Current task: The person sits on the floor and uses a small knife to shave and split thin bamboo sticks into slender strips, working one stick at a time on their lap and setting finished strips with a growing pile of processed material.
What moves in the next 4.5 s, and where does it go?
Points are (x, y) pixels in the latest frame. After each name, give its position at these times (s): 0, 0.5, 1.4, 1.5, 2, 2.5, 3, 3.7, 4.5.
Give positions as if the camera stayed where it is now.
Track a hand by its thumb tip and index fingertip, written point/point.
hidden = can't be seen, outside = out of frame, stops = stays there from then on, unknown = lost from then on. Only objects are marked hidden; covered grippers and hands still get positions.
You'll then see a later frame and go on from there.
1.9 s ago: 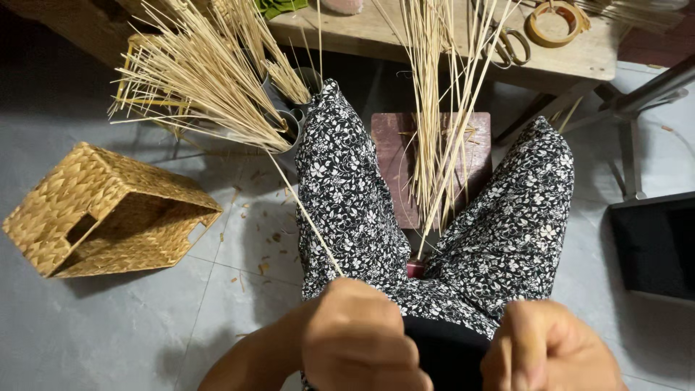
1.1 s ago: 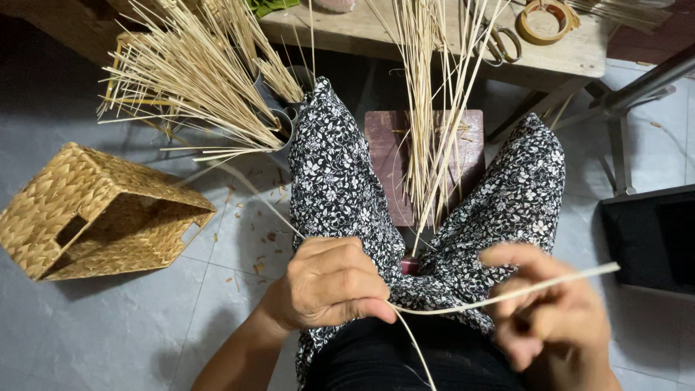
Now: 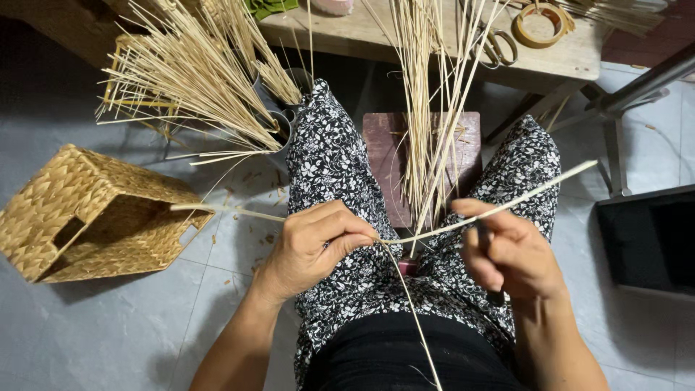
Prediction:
small dark-handled knife: (488, 255) (456, 242) (435, 220) (436, 220) (448, 243) (471, 221) (463, 196) (440, 206) hidden
long pale bamboo strip: (380, 241) (381, 224) (368, 205) (364, 205) (402, 221) (424, 201) (416, 190) (405, 193) (375, 237)
left hand: (371, 240)/(370, 234) (366, 224)/(369, 218) (354, 208)/(354, 205) (351, 208)/(352, 205) (390, 228)/(388, 221) (412, 205)/(412, 200) (406, 190)/(412, 187) (399, 195)/(404, 192) (387, 166)/(400, 173)
right hand: (494, 242)/(458, 208) (458, 224)/(433, 208) (430, 200)/(413, 186) (428, 195)/(412, 182) (444, 231)/(422, 210) (463, 216)/(445, 190) (462, 190)/(447, 172) (435, 197)/(420, 180) (436, 162)/(426, 137)

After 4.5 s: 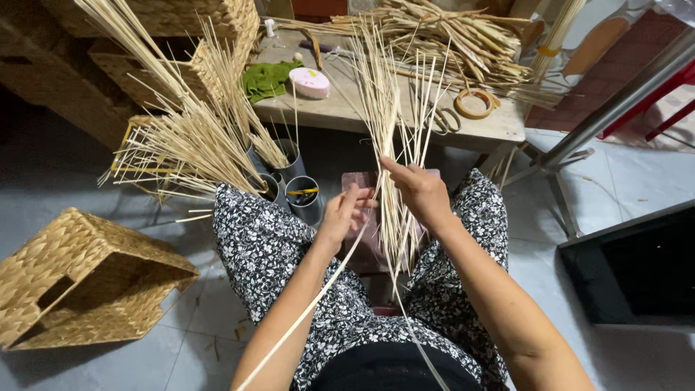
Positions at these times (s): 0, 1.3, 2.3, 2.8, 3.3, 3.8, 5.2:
small dark-handled knife: hidden hidden hidden hidden (429, 108) hidden (439, 59)
long pale bamboo strip: (350, 252) (312, 277) (337, 170) (303, 131) (391, 134) (410, 118) (387, 69)
thin split bamboo strip: (397, 288) (332, 246) (388, 196) (431, 129) hidden hidden hidden
left hand: (356, 187)/(368, 195) (336, 213)/(343, 214) (341, 131)/(349, 131) (303, 119)/(309, 116) (389, 143)/(400, 143) (300, 144)/(302, 138) (420, 42)/(419, 23)
right hand: (396, 180)/(384, 159) (411, 172)/(407, 175) (396, 205)/(389, 210) (425, 110)/(426, 110) (406, 105)/(400, 111) (436, 88)/(433, 93) (444, 36)/(429, 34)

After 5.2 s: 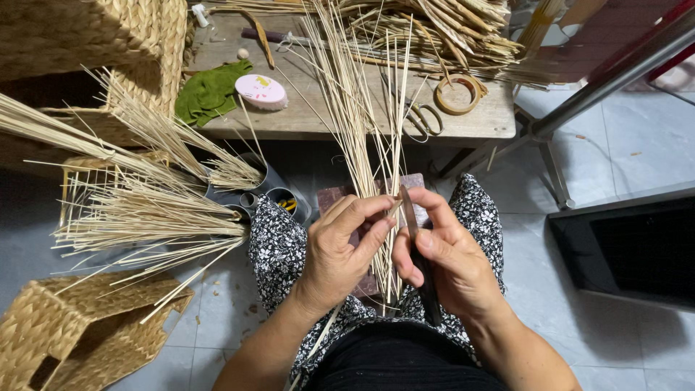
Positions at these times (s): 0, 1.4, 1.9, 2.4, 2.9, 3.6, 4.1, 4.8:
small dark-handled knife: (418, 255) (414, 266) (414, 264) (409, 271) (409, 271) (407, 269) (420, 259) (382, 282)
long pale bamboo strip: (353, 277) (347, 285) (347, 285) (344, 295) (347, 295) (345, 295) (344, 293) (338, 188)
left hand: (392, 222)/(388, 202) (389, 225)/(387, 213) (387, 227)/(385, 214) (385, 237)/(379, 229) (387, 234)/(383, 230) (385, 238)/(382, 230) (383, 236)/(385, 229) (329, 135)/(343, 129)
right hand: (423, 233)/(403, 195) (418, 244)/(399, 210) (419, 240)/(400, 212) (413, 244)/(394, 218) (413, 244)/(394, 219) (409, 242)/(391, 223) (419, 226)/(399, 205) (353, 262)/(344, 249)

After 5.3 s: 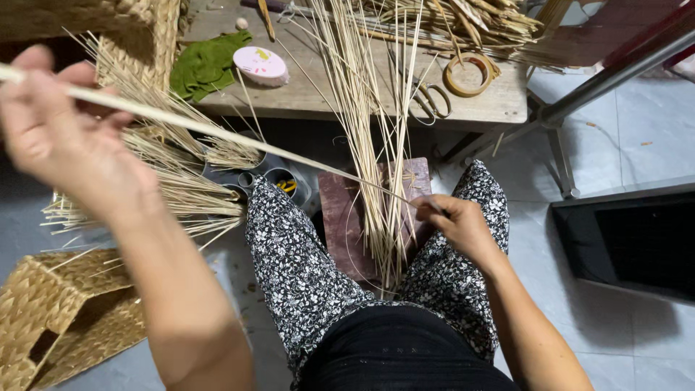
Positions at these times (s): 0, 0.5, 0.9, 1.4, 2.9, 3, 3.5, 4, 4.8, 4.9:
small dark-handled knife: (439, 210) (423, 220) (433, 236) (448, 237) (424, 264) (424, 263) (423, 266) (421, 267) (419, 271) (419, 277)
long pale bamboo strip: (206, 130) (259, 234) (315, 283) (380, 236) (364, 262) (364, 262) (362, 263) (358, 263) (335, 278) (332, 281)
right hand: (424, 215)/(416, 206) (430, 221)/(421, 210) (441, 232)/(432, 215) (445, 220)/(433, 182) (432, 233)/(411, 202) (432, 234)/(411, 202) (430, 235)/(410, 206) (428, 234)/(406, 207) (420, 234)/(400, 208) (416, 236)/(396, 212)

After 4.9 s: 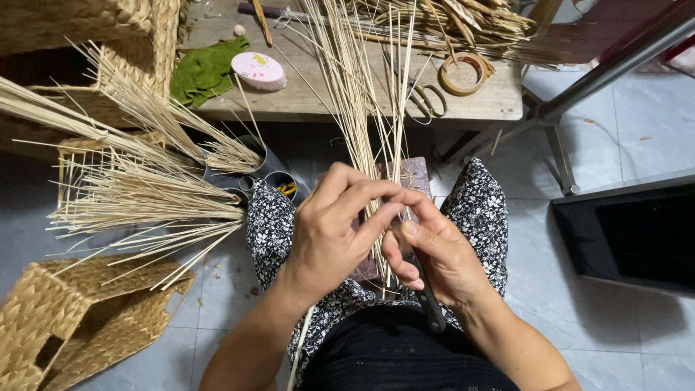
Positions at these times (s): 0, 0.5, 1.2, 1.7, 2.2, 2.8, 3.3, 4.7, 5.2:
small dark-handled knife: (414, 261) (391, 274) (375, 278) (403, 242) (391, 256) (385, 277) (422, 264) hidden hidden
long pale bamboo strip: (329, 266) (347, 233) (342, 202) (376, 171) (361, 174) (346, 155) (329, 152) hidden hidden
thin bamboo stick: hidden hidden hidden hidden hidden hidden hidden (428, 166) (455, 163)
left hand: (391, 209)/(388, 190) (395, 117)/(386, 111) (378, 103)/(375, 103) (379, 167)/(378, 163) (360, 149)/(355, 129) (346, 137)/(344, 144) (335, 161)/(338, 160) (379, 202)/(352, 195) (371, 213)/(352, 192)
right hand: (409, 220)/(390, 199) (371, 235)/(356, 219) (351, 238)/(339, 229) (383, 202)/(373, 191) (369, 219)/(358, 210) (359, 243)/(351, 240) (402, 220)/(392, 219) (423, 172)/(423, 170) (451, 167)/(450, 167)

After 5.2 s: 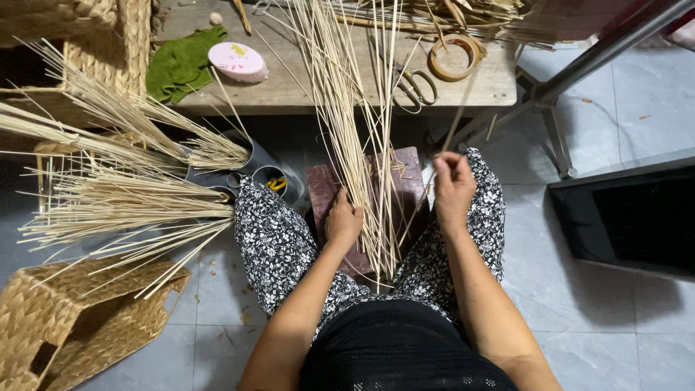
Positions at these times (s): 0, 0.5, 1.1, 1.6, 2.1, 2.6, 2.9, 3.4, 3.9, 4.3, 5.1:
small dark-handled knife: hidden (451, 160) (381, 193) (407, 260) (389, 260) (391, 264) (391, 267) (390, 267) (389, 266) (389, 266) (393, 270)
thin bamboo stick: (443, 154) (424, 164) (355, 220) (289, 193) (288, 200) (295, 208) stops
left hand: (361, 207)/(341, 186) (381, 220)/(388, 198) (406, 281)/(433, 279) (370, 241)/(368, 222) (352, 233)/(342, 208) (354, 224)/(347, 207) (354, 223)/(347, 208) (354, 222)/(347, 206) (354, 220)/(347, 204) (352, 220)/(349, 204) (356, 222)/(351, 210)
right hand: (439, 159)/(438, 158) (426, 170)/(422, 169) (367, 202)/(357, 204) (416, 246)/(400, 191) (385, 240)/(364, 207) (392, 235)/(373, 201) (392, 237)/(373, 204) (392, 238)/(374, 205) (390, 235)/(374, 204) (388, 234)/(372, 205) (393, 238)/(374, 208)

